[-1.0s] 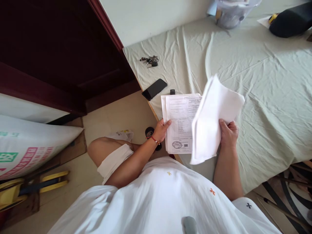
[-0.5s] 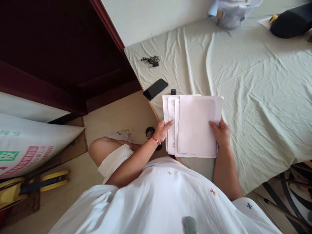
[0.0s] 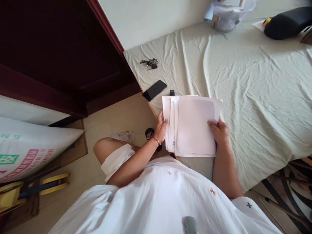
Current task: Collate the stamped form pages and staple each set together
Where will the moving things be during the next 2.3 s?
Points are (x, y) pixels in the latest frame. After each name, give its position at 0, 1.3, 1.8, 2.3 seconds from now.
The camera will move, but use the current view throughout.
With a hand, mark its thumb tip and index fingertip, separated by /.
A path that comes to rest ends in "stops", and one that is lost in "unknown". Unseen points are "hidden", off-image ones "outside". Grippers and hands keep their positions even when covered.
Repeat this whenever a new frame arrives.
white printed sheets with blank backs: (196, 126) (195, 127) (198, 122) (202, 119)
left hand: (168, 118)/(164, 110) (173, 122)/(170, 122) (170, 120)/(169, 117) (172, 119)/(169, 117)

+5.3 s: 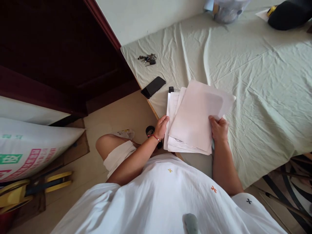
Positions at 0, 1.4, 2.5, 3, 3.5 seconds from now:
stack of stamped form pages: hidden (172, 117) (175, 122) (185, 121) (184, 121)
white printed sheets with blank backs: (199, 117) (196, 116) (206, 112) hidden hidden
right hand: (210, 116)/(210, 116) (207, 116)/(207, 117) (218, 114)/(219, 115) unknown

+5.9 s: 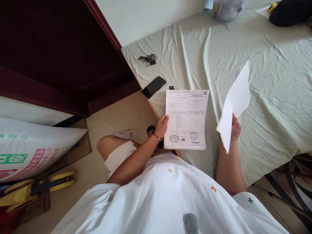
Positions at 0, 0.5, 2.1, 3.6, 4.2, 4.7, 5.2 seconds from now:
white printed sheets with blank backs: (220, 116) (242, 118) (227, 107) (188, 121) (187, 118) (203, 92) (189, 114)
left hand: (170, 115)/(173, 116) (169, 115)/(173, 117) (169, 115)/(172, 117) (171, 117)/(173, 121) (169, 116)/(173, 116) (170, 106)/(175, 105) unknown

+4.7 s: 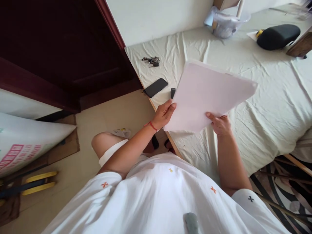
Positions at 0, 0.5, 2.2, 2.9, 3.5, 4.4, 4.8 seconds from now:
white printed sheets with blank backs: (205, 96) (191, 114) (193, 122) (188, 130) (187, 137) (189, 141) (187, 133)
right hand: (207, 114)/(209, 106) (201, 118)/(200, 115) (207, 121)/(203, 123) (209, 115)/(212, 108) (197, 109)/(193, 104) (181, 111)/(173, 107) (209, 109)/(207, 109)

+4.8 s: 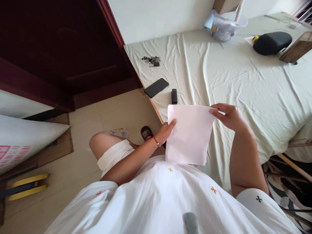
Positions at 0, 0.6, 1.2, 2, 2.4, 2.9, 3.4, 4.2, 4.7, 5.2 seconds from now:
white printed sheets with blank backs: (189, 134) (191, 133) (197, 132) (194, 130) (193, 128) (193, 128) (193, 134) (195, 128) (232, 131) (222, 126)
left hand: (176, 119)/(181, 122) (178, 118)/(181, 124) (178, 104)/(181, 106) (176, 106)/(172, 107) (172, 104)/(171, 106) (168, 105)/(177, 102) (169, 105)/(170, 101) (173, 112)/(172, 108) (174, 111)/(172, 108) (172, 108)/(172, 110)
right hand: (211, 110)/(209, 110) (213, 110)/(210, 112) (210, 120)/(208, 124) (201, 117)/(202, 120) (201, 116)/(202, 119) (201, 116)/(202, 119) (203, 120)/(202, 124) (207, 116)/(214, 122) (237, 116)/(232, 114) (216, 117)/(218, 121)

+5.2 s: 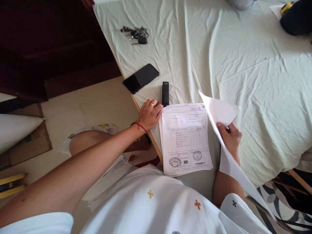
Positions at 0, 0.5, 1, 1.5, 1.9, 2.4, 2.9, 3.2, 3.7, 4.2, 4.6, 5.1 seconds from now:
white printed sheets with blank backs: (227, 136) (192, 138) (195, 135) (258, 143) (272, 158) (200, 138) (193, 137) (190, 138) (199, 131) (231, 141) (256, 149) (233, 134)
right hand: (219, 124)/(221, 129) (206, 125)/(210, 124) (212, 123)/(214, 129) (245, 123)/(241, 122) (247, 125)/(244, 122) (212, 125)/(215, 127) (207, 126)/(210, 125) (204, 125)/(206, 128) (217, 124)/(218, 124) unknown

